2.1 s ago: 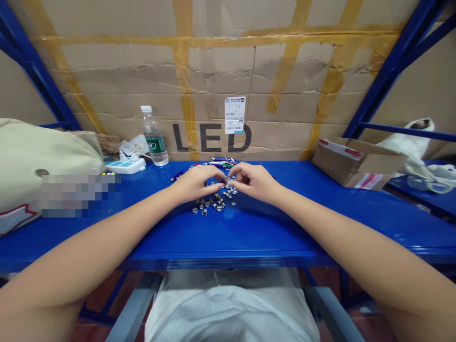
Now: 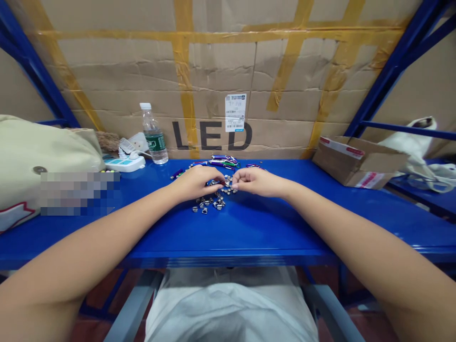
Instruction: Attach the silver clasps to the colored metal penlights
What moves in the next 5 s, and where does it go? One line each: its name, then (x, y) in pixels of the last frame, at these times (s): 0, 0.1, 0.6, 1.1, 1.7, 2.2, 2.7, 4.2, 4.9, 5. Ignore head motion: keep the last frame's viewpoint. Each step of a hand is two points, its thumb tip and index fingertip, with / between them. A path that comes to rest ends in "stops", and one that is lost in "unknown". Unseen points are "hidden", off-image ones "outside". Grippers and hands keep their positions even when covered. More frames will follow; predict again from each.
right hand: (232, 188)/(233, 189) (230, 182)/(233, 183) (229, 178)/(231, 180) (230, 184)/(226, 186) (226, 190)/(224, 189) (229, 191)/(228, 193) (231, 180)/(233, 183) (232, 196)/(230, 196) (237, 192)/(236, 190) (239, 190)/(238, 191)

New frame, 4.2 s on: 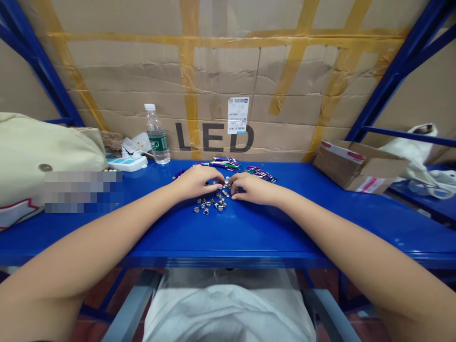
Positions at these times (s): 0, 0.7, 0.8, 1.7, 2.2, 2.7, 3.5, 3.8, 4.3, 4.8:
red metal penlight: (219, 181) (219, 181) (219, 182) (220, 183) (220, 184) (222, 184) (220, 182) (214, 173) (218, 182) (221, 185)
left hand: (221, 186)/(224, 184) (222, 187)/(224, 185) (222, 187)/(224, 185) (222, 190)/(224, 187) (222, 190)/(225, 187) (223, 190)/(226, 187) (222, 187)/(224, 185) (217, 178)/(219, 176) (220, 188)/(222, 186) (223, 190)/(226, 188)
right hand: (233, 198)/(231, 198) (238, 194)/(237, 192) (240, 192)/(238, 193) (237, 198)/(237, 198) (238, 200)/(236, 200) (233, 183)/(232, 183) (250, 188)/(245, 188) (252, 187)/(248, 187) (240, 182)/(237, 181) (240, 186)/(237, 185)

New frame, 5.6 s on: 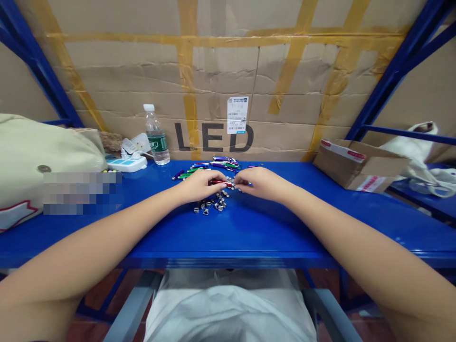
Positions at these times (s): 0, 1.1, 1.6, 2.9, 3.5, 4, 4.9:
silver clasp end cap: hidden hidden hidden hidden hidden (254, 178) (230, 178)
right hand: (238, 185)/(236, 187) (235, 179)/(237, 184) (233, 181)/(235, 193) (247, 183)/(256, 186) (267, 177)/(264, 177) (257, 179)/(260, 183) (233, 182)/(233, 184)

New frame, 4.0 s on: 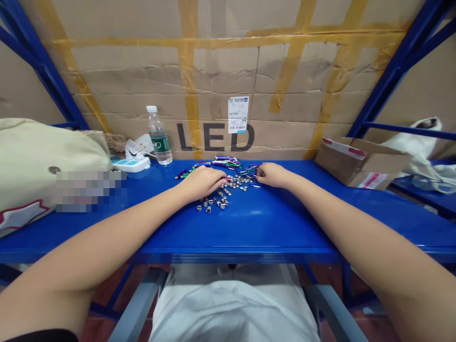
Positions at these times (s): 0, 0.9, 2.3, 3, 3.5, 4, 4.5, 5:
red metal penlight: (226, 179) (222, 177) (226, 177) (218, 157) (222, 160) stops
black metal penlight: hidden hidden hidden (198, 185) (201, 184) (208, 180) (207, 181) (203, 183)
silver clasp end cap: (255, 177) (232, 176) (232, 173) hidden hidden hidden hidden hidden
left hand: (227, 180)/(225, 180) (228, 179)/(225, 183) (236, 178)/(226, 191) (216, 151)/(216, 150) (203, 187)/(201, 186) (215, 184)/(212, 182) (214, 186)/(212, 183) (204, 186)/(205, 184)
right hand: (258, 177)/(261, 181) (234, 181)/(234, 182) (233, 174)/(237, 171) (254, 170)/(253, 162) (244, 191)/(242, 189) (237, 187)/(233, 187) stops

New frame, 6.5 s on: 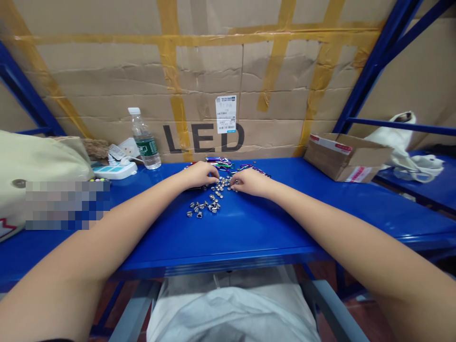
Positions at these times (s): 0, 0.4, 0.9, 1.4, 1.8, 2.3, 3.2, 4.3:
right hand: (235, 187)/(231, 188) (237, 189)/(234, 188) (240, 187)/(238, 188) (242, 193)/(239, 193) (243, 195)/(241, 195) (243, 184)/(241, 186) (243, 190)/(242, 190) (232, 180)/(230, 180)

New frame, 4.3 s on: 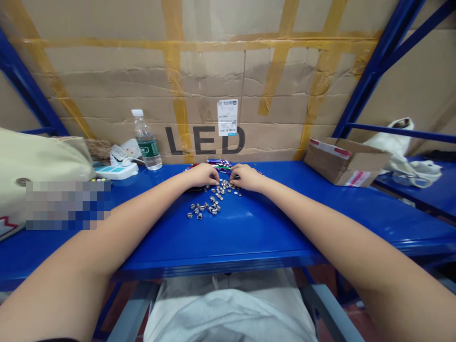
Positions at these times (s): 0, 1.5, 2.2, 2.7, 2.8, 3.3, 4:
left hand: (218, 184)/(219, 184) (219, 181)/(227, 181) (226, 181)/(232, 183) (224, 183)/(227, 184) stops
right hand: (233, 182)/(231, 183) (237, 179)/(235, 180) (238, 183)/(238, 183) (239, 182)/(236, 182) (242, 179)/(238, 182) (243, 185)/(240, 189) (246, 185)/(244, 185)

